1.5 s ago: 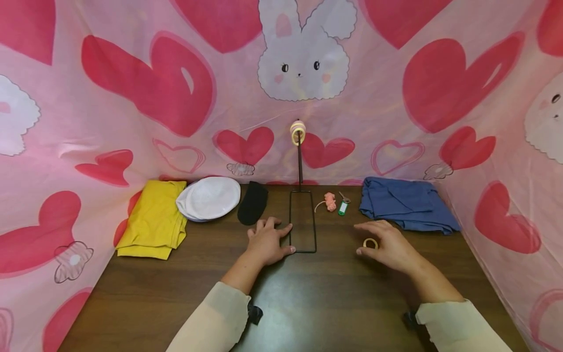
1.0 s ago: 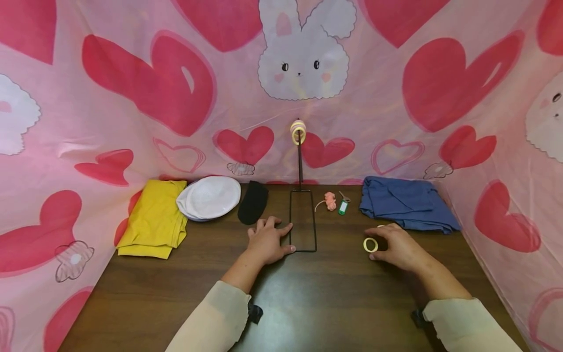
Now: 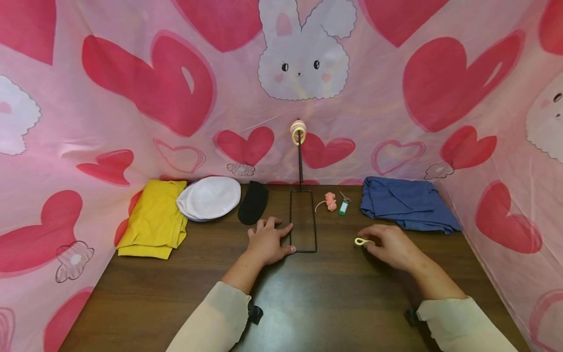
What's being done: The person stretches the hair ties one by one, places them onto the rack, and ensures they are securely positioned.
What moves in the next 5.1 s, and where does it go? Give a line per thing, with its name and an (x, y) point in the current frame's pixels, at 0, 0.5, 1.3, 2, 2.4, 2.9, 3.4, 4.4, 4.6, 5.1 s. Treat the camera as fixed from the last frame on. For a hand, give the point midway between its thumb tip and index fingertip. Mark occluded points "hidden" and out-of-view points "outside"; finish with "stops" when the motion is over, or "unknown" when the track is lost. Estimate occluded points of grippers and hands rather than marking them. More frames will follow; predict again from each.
yellow hair tie: (362, 242) (347, 232) (330, 216) (317, 196) (309, 184) (306, 178) (306, 163) (304, 139) (299, 139) (299, 139)
right hand: (364, 241) (349, 233) (333, 217) (320, 195) (312, 183) (308, 177) (307, 164) (304, 138) (306, 140) (314, 156)

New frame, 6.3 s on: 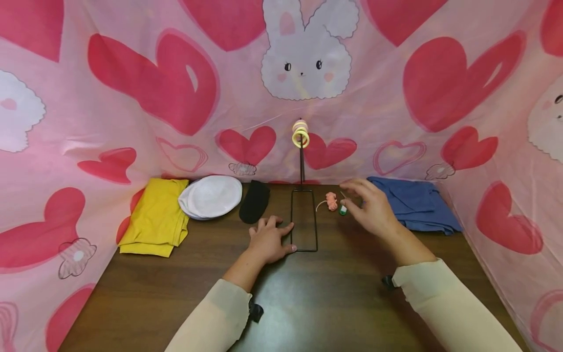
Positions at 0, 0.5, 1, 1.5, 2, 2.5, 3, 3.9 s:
yellow hair tie: hidden hidden hidden (384, 231) (385, 232) (382, 232) (365, 225) (335, 213)
right hand: (343, 195) (360, 210) (373, 220) (382, 232) (386, 232) (385, 230) (370, 224) (339, 213)

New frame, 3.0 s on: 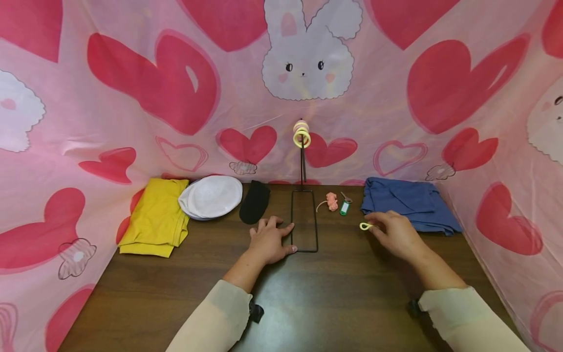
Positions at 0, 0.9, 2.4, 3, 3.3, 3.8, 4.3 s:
yellow hair tie: (366, 226) (335, 213) (306, 189) (306, 177) (306, 169) (305, 154) hidden
right hand: (371, 224) (340, 214) (312, 190) (311, 177) (311, 170) (309, 154) unknown

